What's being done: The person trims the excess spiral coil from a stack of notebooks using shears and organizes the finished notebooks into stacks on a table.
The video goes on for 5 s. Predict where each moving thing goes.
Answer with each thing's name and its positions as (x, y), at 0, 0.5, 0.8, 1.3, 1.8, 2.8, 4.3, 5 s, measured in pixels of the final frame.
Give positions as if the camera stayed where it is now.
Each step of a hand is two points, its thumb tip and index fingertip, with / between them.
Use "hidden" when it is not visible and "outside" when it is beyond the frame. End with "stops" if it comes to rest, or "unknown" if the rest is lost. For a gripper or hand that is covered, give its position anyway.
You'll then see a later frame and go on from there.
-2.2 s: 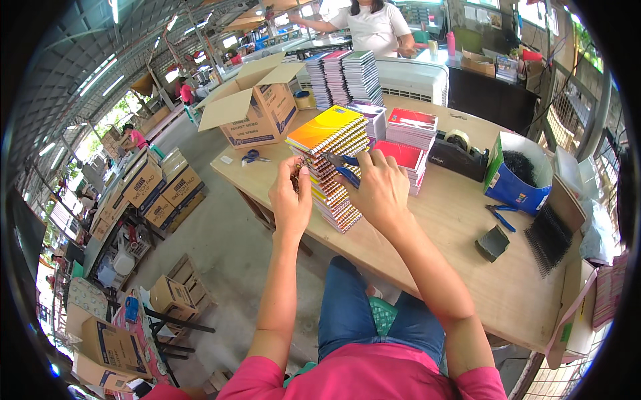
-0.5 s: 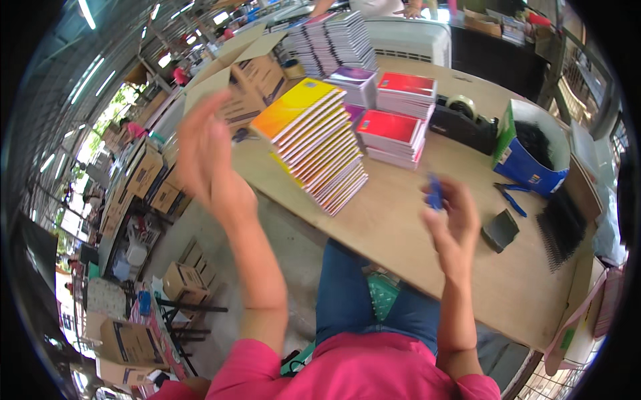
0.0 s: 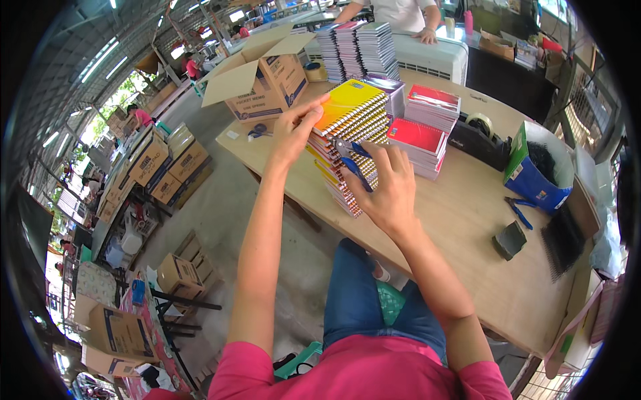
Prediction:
blue-handled cutting shears: (352, 158) (362, 162) (352, 165) (347, 169) (347, 175) (353, 180) (356, 188) (356, 189)
right hand: (348, 174)/(364, 147) (354, 178)/(372, 157) (349, 176)/(364, 159) (344, 184)/(361, 165) (344, 189)/(362, 168) (349, 193)/(363, 178) (353, 201)/(363, 185) (353, 196)/(357, 191)

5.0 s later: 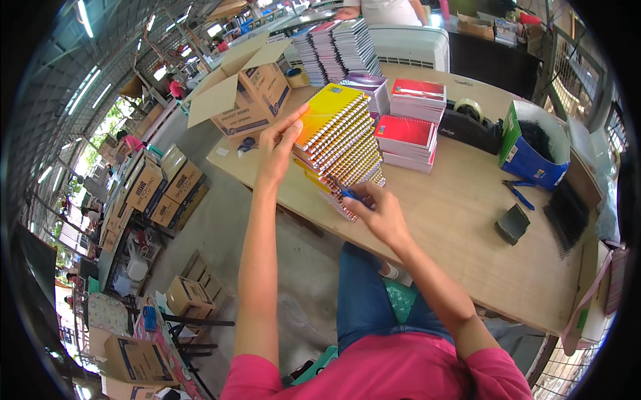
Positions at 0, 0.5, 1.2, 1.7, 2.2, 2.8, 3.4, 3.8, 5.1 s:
blue-handled cutting shears: (350, 194) (350, 209) (358, 204) (357, 216) (355, 211) (357, 221) stops
right hand: (347, 201)/(351, 196) (346, 209)/(345, 208) (354, 215)/(364, 197) (354, 214)/(357, 209) (352, 222)/(361, 203) (356, 217)/(357, 215) (356, 228)/(366, 207) (357, 222)/(364, 210) (360, 229)/(368, 212)

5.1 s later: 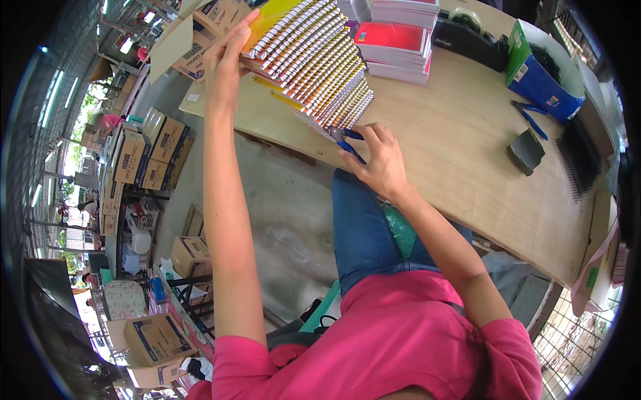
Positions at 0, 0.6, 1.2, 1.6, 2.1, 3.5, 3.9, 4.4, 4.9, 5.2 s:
blue-handled cutting shears: (345, 138) (348, 140) (353, 145) (353, 144) (359, 140) (356, 137) stops
stack of yellow spiral notebooks: (309, 60) (310, 63) (311, 66) (311, 68) (314, 71) (320, 84) (314, 86) (314, 89) (324, 101) (329, 105)
left hand: (242, 30)/(254, 15) (241, 28)/(252, 13) (241, 28)/(253, 14) (244, 24)/(256, 13) (247, 24)/(258, 12) (240, 21)/(251, 11) (214, 30)/(232, 17) (212, 30)/(228, 16) (225, 23)/(242, 11) (230, 25)/(247, 12)
right hand: (348, 152)/(355, 132) (352, 153)/(360, 133) (355, 158)/(363, 138) (355, 157)/(362, 136) (358, 146)/(364, 149) (362, 149)/(362, 128) (354, 145)/(357, 125) unknown

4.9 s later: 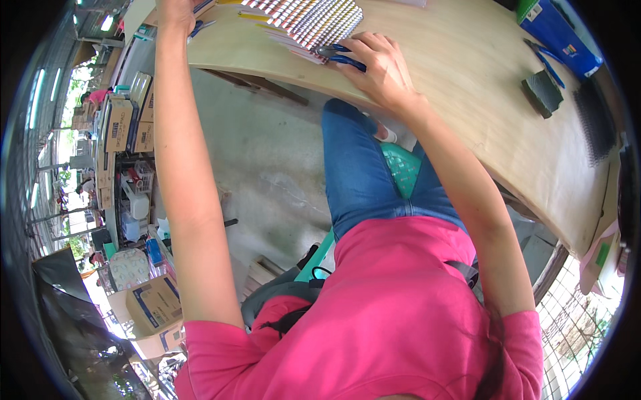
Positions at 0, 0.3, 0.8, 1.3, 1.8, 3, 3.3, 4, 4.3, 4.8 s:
blue-handled cutting shears: (339, 54) (341, 56) (341, 55) (340, 52) (341, 51) (335, 56) (342, 52) (347, 52) (354, 50) (349, 48)
stack of yellow spiral notebooks: (306, 18) (311, 21) (318, 25) (317, 33) (315, 38) (312, 38) (317, 34) (305, 1) outside outside
left hand: outside outside outside outside outside outside outside outside (208, 21)/(192, 16) (307, 54)/(292, 47)
right hand: (343, 65)/(344, 43) (346, 66)/(350, 47) (349, 67)/(348, 43) (346, 64)/(345, 40) (348, 63)/(347, 39) (340, 67)/(339, 44) (346, 62)/(345, 39) (354, 63)/(351, 47) (360, 63)/(355, 38) (348, 64)/(343, 38)

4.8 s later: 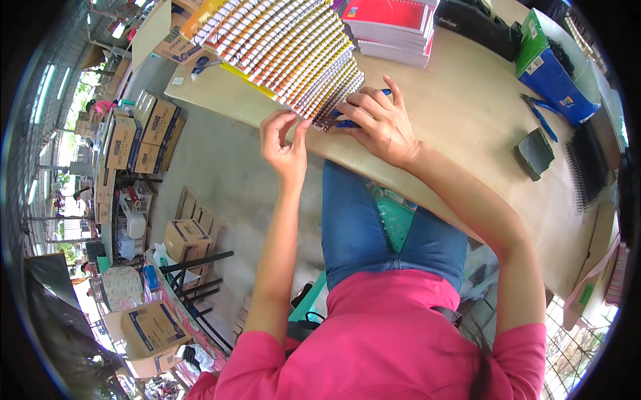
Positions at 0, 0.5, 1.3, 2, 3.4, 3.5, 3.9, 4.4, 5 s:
blue-handled cutting shears: (348, 117) (346, 113) (353, 120) (343, 135) (340, 132) (339, 133) (341, 126) (339, 134) (348, 135)
stack of yellow spiral notebooks: (286, 50) (314, 74) (317, 80) (316, 109) (316, 109) (316, 109) (316, 109) (316, 109) (312, 61)
left hand: (307, 120)/(293, 113) (309, 117)/(296, 111) (284, 100)/(257, 79) (332, 326)/(371, 279) outside outside outside (221, 117)/(231, 94) (254, 90)/(275, 71)
right hand: (346, 132)/(343, 108) (357, 122)/(342, 102) (354, 129)/(351, 110) (348, 152)/(351, 125) (341, 144)/(352, 122) (340, 147)/(349, 123) (344, 131)/(358, 133) (341, 144)/(351, 126) (350, 149)/(358, 126)

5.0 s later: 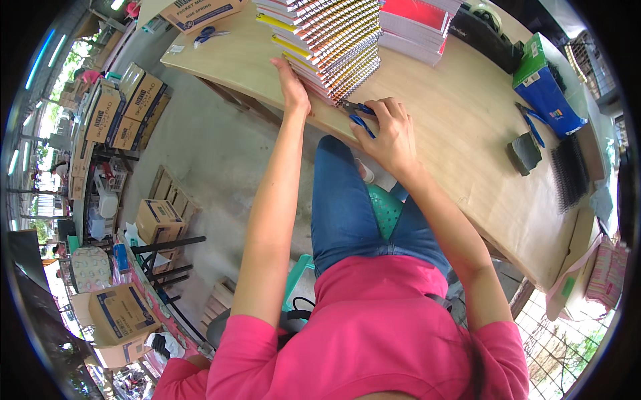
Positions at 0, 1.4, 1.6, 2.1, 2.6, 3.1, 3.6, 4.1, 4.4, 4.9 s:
blue-handled cutting shears: (358, 113) (352, 117) (375, 110) (442, 125) (442, 125) (442, 125) (442, 125) (442, 125) (432, 114) (372, 104)
stack of yellow spiral notebooks: (329, 42) (332, 49) (330, 49) (313, 23) (340, 24) (347, 24) (337, 13) (329, 16) (326, 22) (334, 30)
left hand: (269, 58)/(288, 46) (272, 55)/(295, 42) (274, 56)/(293, 42) (263, 38)/(297, 38) (309, 80)/(312, 76) (252, 54)/(283, 53) (305, 50)/(339, 53) (342, 116)/(307, 94) (342, 99)/(320, 89) (330, 102)/(315, 89)
right hand: (357, 127)/(367, 106) (354, 129)/(364, 113) (355, 106)/(373, 111) (390, 115)/(413, 85) (408, 40)/(378, 37) (440, 60)/(416, 51) (390, 2)/(364, 12) (430, 125)/(451, 100) (424, 128)/(431, 106) (363, 120)/(381, 98)

